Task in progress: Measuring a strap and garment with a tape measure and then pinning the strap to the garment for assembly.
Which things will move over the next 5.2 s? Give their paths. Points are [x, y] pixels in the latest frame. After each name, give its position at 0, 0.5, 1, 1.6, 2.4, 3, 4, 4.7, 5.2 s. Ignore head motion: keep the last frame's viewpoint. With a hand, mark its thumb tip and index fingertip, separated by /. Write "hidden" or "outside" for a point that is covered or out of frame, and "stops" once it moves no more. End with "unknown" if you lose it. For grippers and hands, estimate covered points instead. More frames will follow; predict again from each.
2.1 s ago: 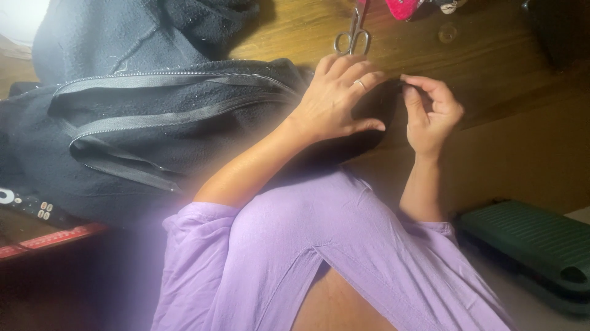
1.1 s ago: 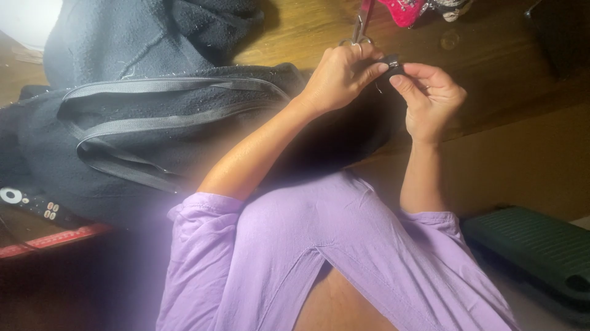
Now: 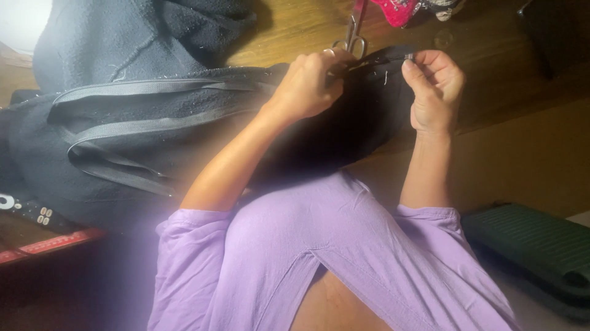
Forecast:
long gray zipper strap: [180, 99] [181, 92] [181, 93] [181, 93] [176, 94] [175, 92] [173, 88] [165, 91] [160, 100]
left hand: [334, 82]/[355, 57] [380, 93]/[377, 68] [381, 68]/[379, 69] [361, 66]/[363, 66] [356, 73]/[362, 67] [340, 64]/[344, 58] [357, 78]/[355, 78] [347, 82]/[346, 85] [348, 86]/[345, 87]
right hand: [406, 63]/[413, 60] [409, 66]/[415, 63] [405, 67]/[410, 68] [404, 69]/[411, 69] [391, 69]/[397, 69] [391, 71]/[398, 71] [393, 81]/[403, 71] [409, 28]/[410, 33] outside

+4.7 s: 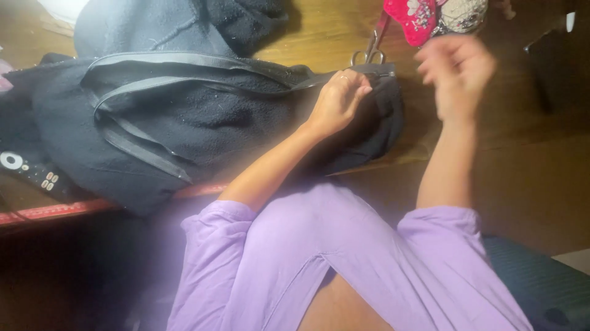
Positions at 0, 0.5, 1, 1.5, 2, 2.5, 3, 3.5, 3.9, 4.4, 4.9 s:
dark fleece garment: [207, 115] [210, 115] [213, 110] [220, 106] [220, 109] [219, 111] [216, 109] stops
long gray zipper strap: [194, 72] [190, 79] [193, 70] [203, 71] [205, 76] [201, 75] stops
green thread snips with ribbon: hidden hidden hidden [436, 78] [440, 71] [493, 60] [401, 115] [372, 135] stops
left hand: [366, 87]/[364, 90] [366, 91]/[363, 92] [368, 80]/[366, 81] [368, 81]/[365, 86] [369, 85]/[366, 89] [371, 85]/[368, 90] [365, 86]/[364, 91] [365, 98]/[365, 102] [369, 106]/[369, 108] [368, 105]/[367, 110] [337, 114]/[335, 110]
right hand: [430, 44]/[429, 49] outside unknown

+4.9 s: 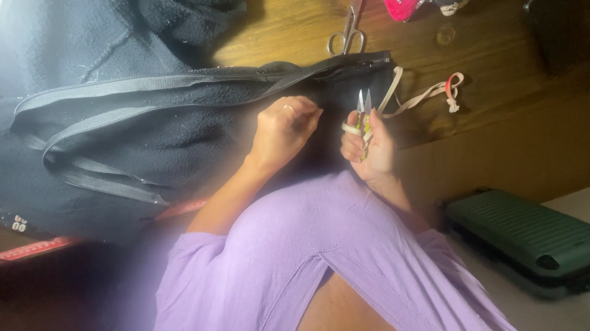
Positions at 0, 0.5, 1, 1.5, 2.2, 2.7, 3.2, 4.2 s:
dark fleece garment: [175, 124] [170, 126] [174, 125] [173, 123] [181, 130] stops
long gray zipper strap: [152, 94] [152, 97] [151, 95] [155, 101] [156, 103] [154, 107] [156, 103] [155, 96]
green thread snips with ribbon: [364, 124] [371, 122] [365, 118] [415, 79] [382, 64] [460, 40] [413, 76] [396, 52]
left hand: [318, 112]/[314, 109] [370, 70]/[359, 63] [348, 55]/[361, 53] [359, 78]/[356, 66] [361, 79]/[362, 63] [361, 77]/[360, 63] [361, 81]/[362, 66] [361, 77]/[356, 62]
right hand: [375, 112]/[352, 120] [379, 109]/[360, 118] [372, 104]/[354, 114] [385, 79]/[393, 72] [376, 69]/[380, 64] [445, 44]/[447, 47] [390, 78]/[392, 62] [373, 64]/[373, 60]

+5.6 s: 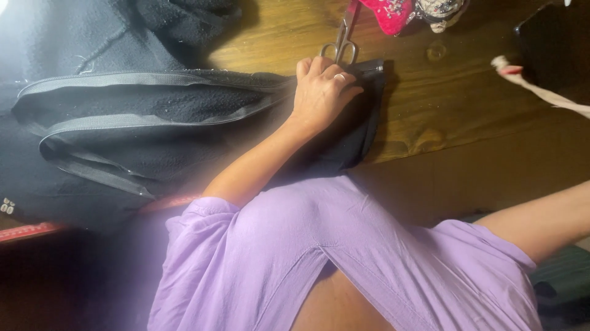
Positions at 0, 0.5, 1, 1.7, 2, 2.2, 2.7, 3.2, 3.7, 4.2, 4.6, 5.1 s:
dark fleece garment: [171, 133] [172, 140] [172, 141] [171, 147] [163, 149] [159, 148] [165, 143] [197, 131] [193, 128] [195, 127] [229, 132] [192, 128]
long gray zipper strap: [152, 99] [153, 104] [151, 103] [150, 107] [139, 94] [140, 83] [145, 82] [278, 24] [132, 59] [131, 55] [134, 56] [169, 74]
green thread snips with ribbon: hidden [408, 86] [372, 76] [435, 78] stops
left hand: [359, 90]/[350, 77] [320, 90]/[316, 75] [320, 87]/[315, 78] [273, 98]/[262, 88] [251, 80]/[252, 69] [252, 56]/[259, 51] [264, 89]/[256, 84] [277, 62]/[278, 54] [360, 88]/[347, 81] [356, 84]/[348, 83] [224, 56]/[222, 57] unknown

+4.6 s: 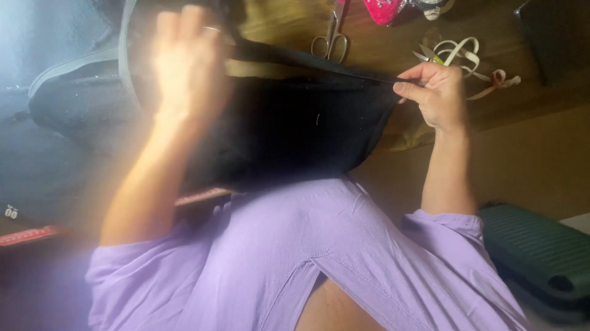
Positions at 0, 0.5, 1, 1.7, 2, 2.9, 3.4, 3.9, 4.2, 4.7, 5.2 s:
dark fleece garment: [226, 129] [188, 125] [194, 130] [174, 129] [172, 133] [171, 136] [167, 133] stops
long gray zipper strap: [129, 57] [165, 74] [176, 85] [173, 76] [170, 76] [168, 77] [163, 73] [164, 71] [164, 71] [168, 73] [169, 72]
right hand: [392, 85]/[398, 79] [377, 82]/[383, 76] [405, 76]/[407, 68] [407, 87]/[401, 74] [400, 93]/[396, 84] [397, 104]/[398, 104] [393, 101]/[403, 84] [390, 101]/[405, 96] [386, 103]/[394, 99] [389, 90]/[399, 91] [397, 87]/[406, 84]

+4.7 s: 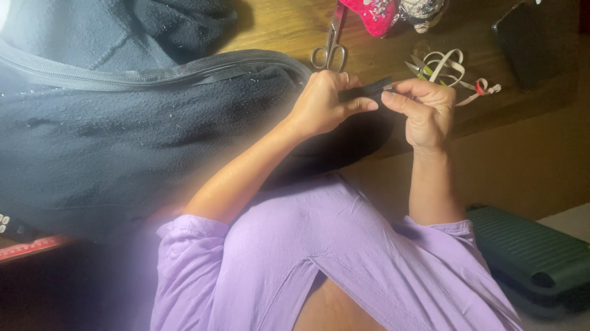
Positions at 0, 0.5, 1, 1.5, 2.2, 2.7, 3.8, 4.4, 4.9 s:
left hand: [375, 104]/[367, 91] [364, 84]/[353, 88] [370, 94]/[373, 86] [369, 100]/[357, 82] [376, 111]/[369, 99] [379, 117]/[374, 103] [381, 121]/[382, 87] [378, 123]/[380, 120] [370, 132]/[379, 107]
right hand: [384, 92]/[393, 93] [392, 88]/[400, 86] [394, 90]/[407, 92] [413, 91]/[424, 95] [415, 96]/[428, 104] [412, 101]/[426, 109] [404, 104]/[424, 111] [400, 120]/[414, 98] [401, 122]/[409, 112]

